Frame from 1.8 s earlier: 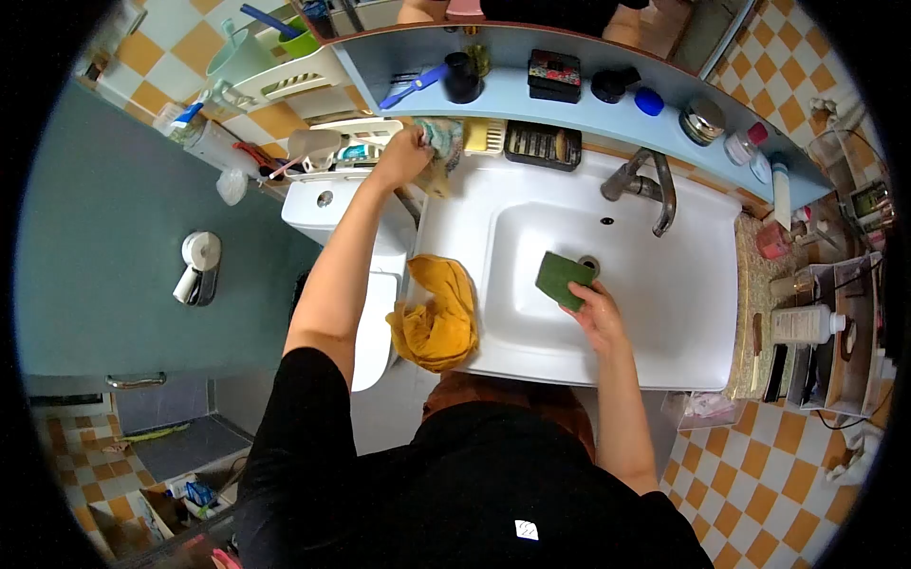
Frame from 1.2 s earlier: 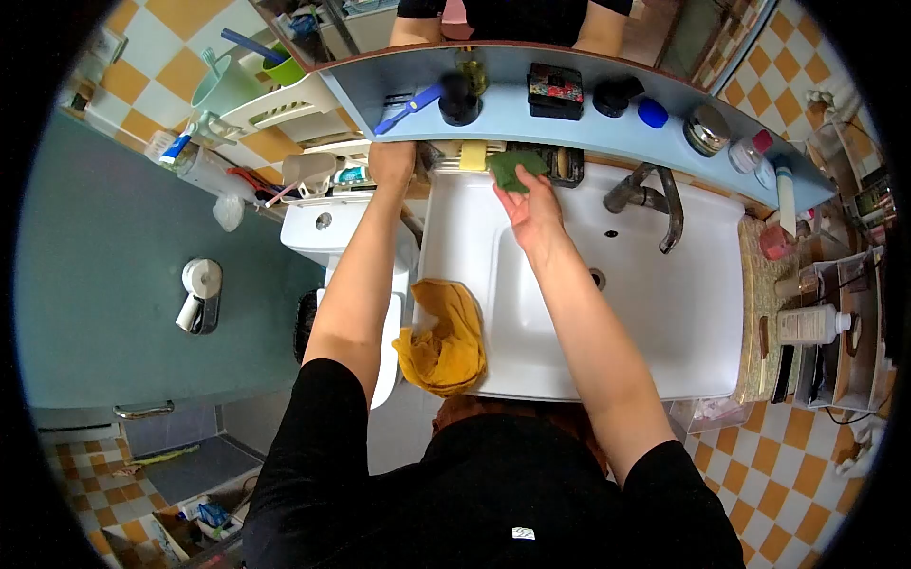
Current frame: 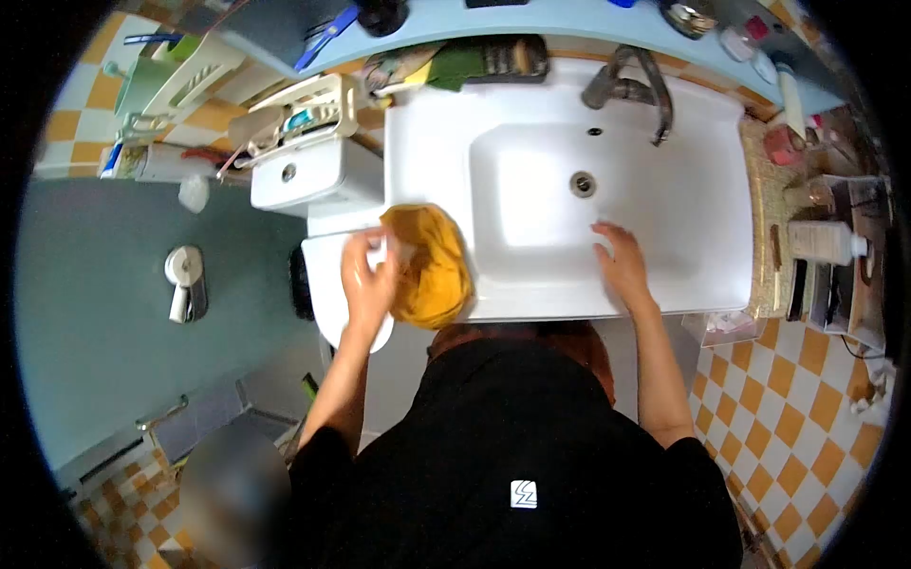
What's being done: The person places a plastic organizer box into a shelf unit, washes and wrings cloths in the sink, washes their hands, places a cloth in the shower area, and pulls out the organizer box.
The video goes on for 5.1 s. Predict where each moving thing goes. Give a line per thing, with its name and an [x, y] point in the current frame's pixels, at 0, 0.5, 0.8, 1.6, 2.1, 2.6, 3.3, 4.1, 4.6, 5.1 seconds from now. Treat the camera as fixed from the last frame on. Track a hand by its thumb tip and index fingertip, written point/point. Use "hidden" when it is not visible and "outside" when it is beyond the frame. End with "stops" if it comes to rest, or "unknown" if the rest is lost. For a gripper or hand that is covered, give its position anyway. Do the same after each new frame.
yellow cloth: [427, 267] [400, 262] [533, 312] [643, 466] [628, 488] [688, 489] [754, 429] [738, 431] [655, 483] [585, 529]
left hand: [394, 248]/[385, 232] [320, 279]/[362, 240] [507, 346]/[518, 291] [647, 485]/[652, 468] [669, 528]/[673, 533] [692, 470]/[696, 462] [773, 463]/[782, 441] [748, 478]/[745, 471] [658, 532]/[650, 527] outside
right hand: [587, 247]/[597, 232] [495, 291]/[498, 246] [624, 319]/[578, 295] [673, 557]/[690, 532] [611, 545]/[634, 527] [692, 528]/[697, 520] [780, 458]/[787, 450] [745, 458]/[747, 449] [663, 523]/[661, 519] [587, 558]/[578, 552]

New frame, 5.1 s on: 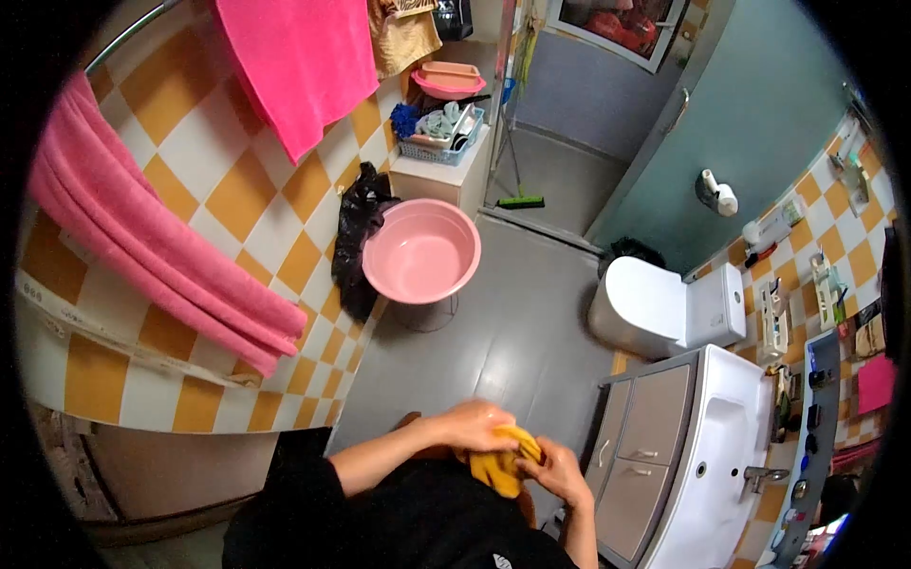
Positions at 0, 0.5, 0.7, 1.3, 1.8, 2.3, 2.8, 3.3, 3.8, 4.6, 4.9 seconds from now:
yellow cloth: [503, 459] [509, 407] [528, 423] [549, 452] [579, 450] [626, 343] [606, 158] [620, 112] [603, 85] [584, 31] [571, 22]
left hand: [511, 444]/[500, 438] [510, 417]/[495, 413] [518, 403]/[511, 397] [535, 432]/[519, 426] [552, 424]/[543, 424] [578, 352]/[573, 342] [522, 202]/[523, 206] [566, 146]/[564, 150] [551, 121]/[551, 124] [513, 96]/[513, 101] [537, 81]/[537, 83]
right hand: [520, 467]/[534, 454] [524, 428]/[522, 415] [533, 427]/[531, 413] [534, 434]/[544, 429] [548, 426]/[547, 420] [595, 360]/[591, 359] [621, 208]/[616, 212] [624, 149]/[620, 154] [602, 113]/[602, 118] [593, 40]/[591, 44] [581, 22]/[578, 24]

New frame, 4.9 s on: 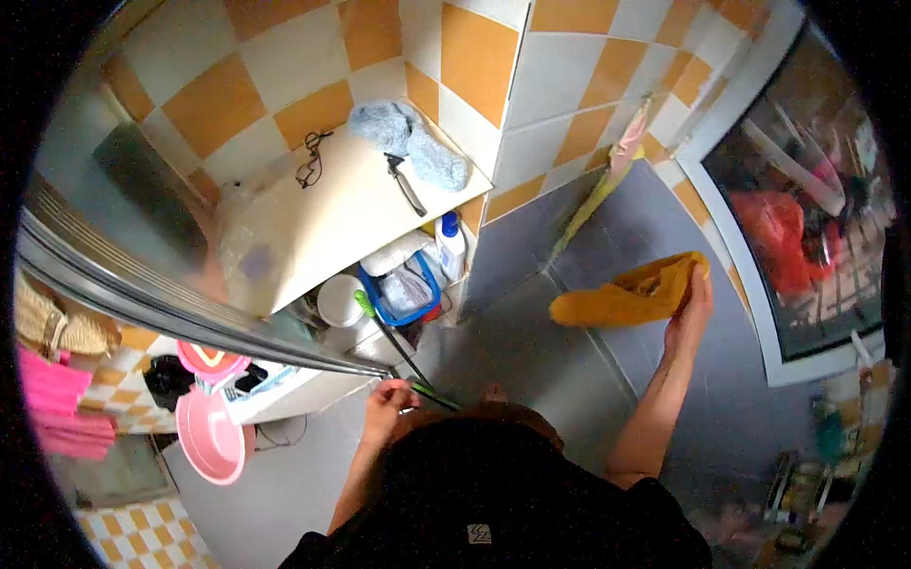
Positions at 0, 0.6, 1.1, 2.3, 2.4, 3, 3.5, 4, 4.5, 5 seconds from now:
yellow cloth: [633, 294] [621, 171] stops
left hand: [403, 386]/[407, 386] [432, 381]/[433, 379] [435, 395]/[437, 396] [331, 489]/[333, 489] [335, 501]/[342, 500] outside outside [349, 566]/[357, 565] outside [232, 568]/[230, 564]
right hand: [701, 267]/[694, 257] [653, 101]/[653, 98] [643, 98]/[642, 91] [460, 409]/[466, 402] [440, 425]/[446, 418] [303, 475]/[307, 465] [243, 460]/[249, 454] [202, 542]/[204, 538] [188, 561]/[189, 558] outside

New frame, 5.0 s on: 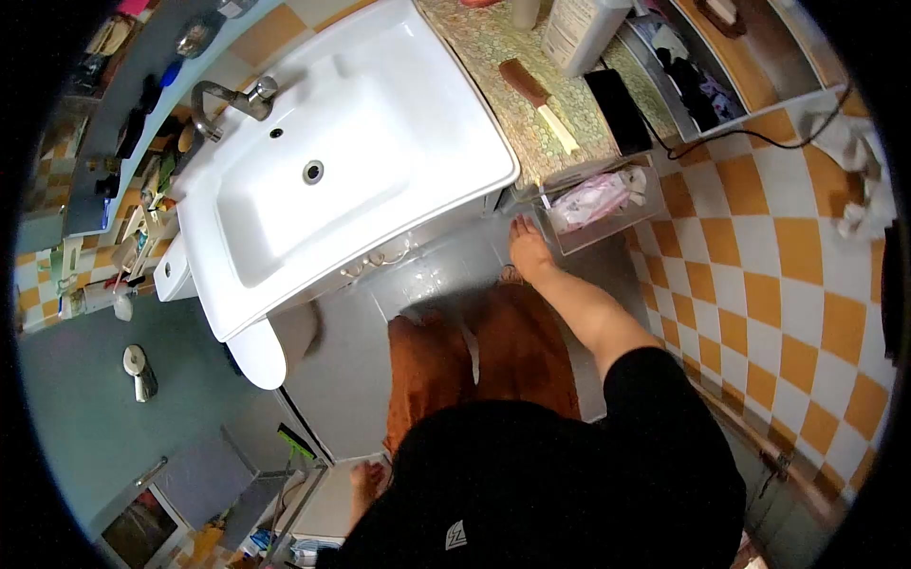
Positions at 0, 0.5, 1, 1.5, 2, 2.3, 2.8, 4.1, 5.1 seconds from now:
plastic organizer box with pink packet: [601, 203] [601, 203] [601, 203] [601, 203] [601, 203] [601, 203] [601, 203] [637, 226] [493, 391]
stack of folded white basins: hidden hidden [534, 207] [569, 215] [573, 209] [568, 209] [570, 214] [579, 211] [579, 211]
left hand: [364, 461]/[369, 463] [447, 486]/[452, 485] [473, 494]/[478, 493] [468, 497]/[470, 496] [471, 486]/[475, 485] [465, 482]/[469, 482] [470, 482]/[473, 481] [447, 462]/[449, 463] [482, 433]/[472, 405]
right hand: [521, 245]/[515, 228] [520, 213]/[512, 202] [531, 242]/[526, 228] [555, 268]/[551, 257] [552, 262]/[549, 252] [548, 259]/[545, 250] [562, 272]/[557, 263] [637, 265]/[636, 262] [558, 411]/[558, 405]

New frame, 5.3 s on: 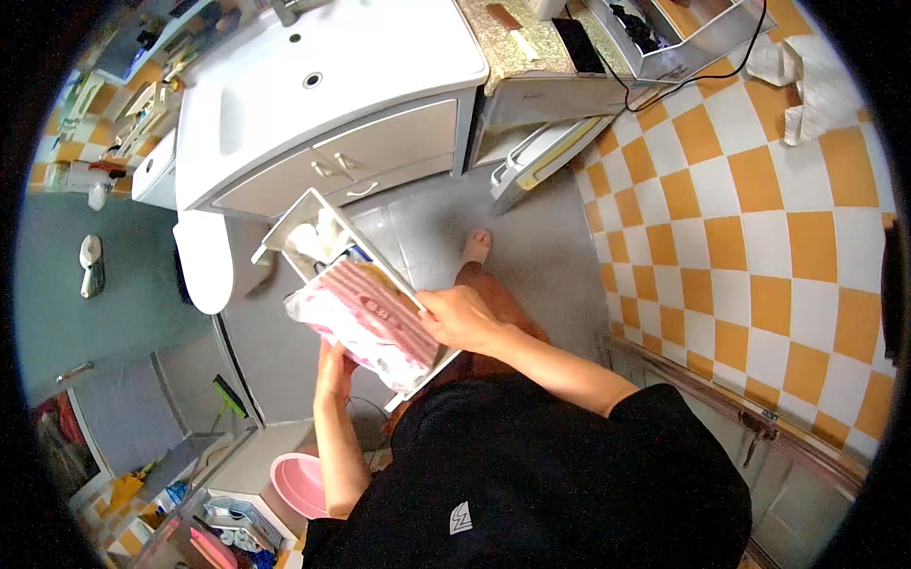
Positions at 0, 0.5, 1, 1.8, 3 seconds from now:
plastic organizer box with pink packet: [353, 300] [320, 371] [312, 385] [361, 277] [212, 298]
left hand: [344, 327]/[343, 315] [300, 407]/[316, 384] [279, 428]/[307, 395] [341, 361]/[354, 343] [229, 347]/[233, 330]
right hand: [426, 313]/[427, 308] [371, 381]/[372, 373] [355, 393]/[355, 383] [414, 306]/[423, 303] [221, 302]/[225, 296]

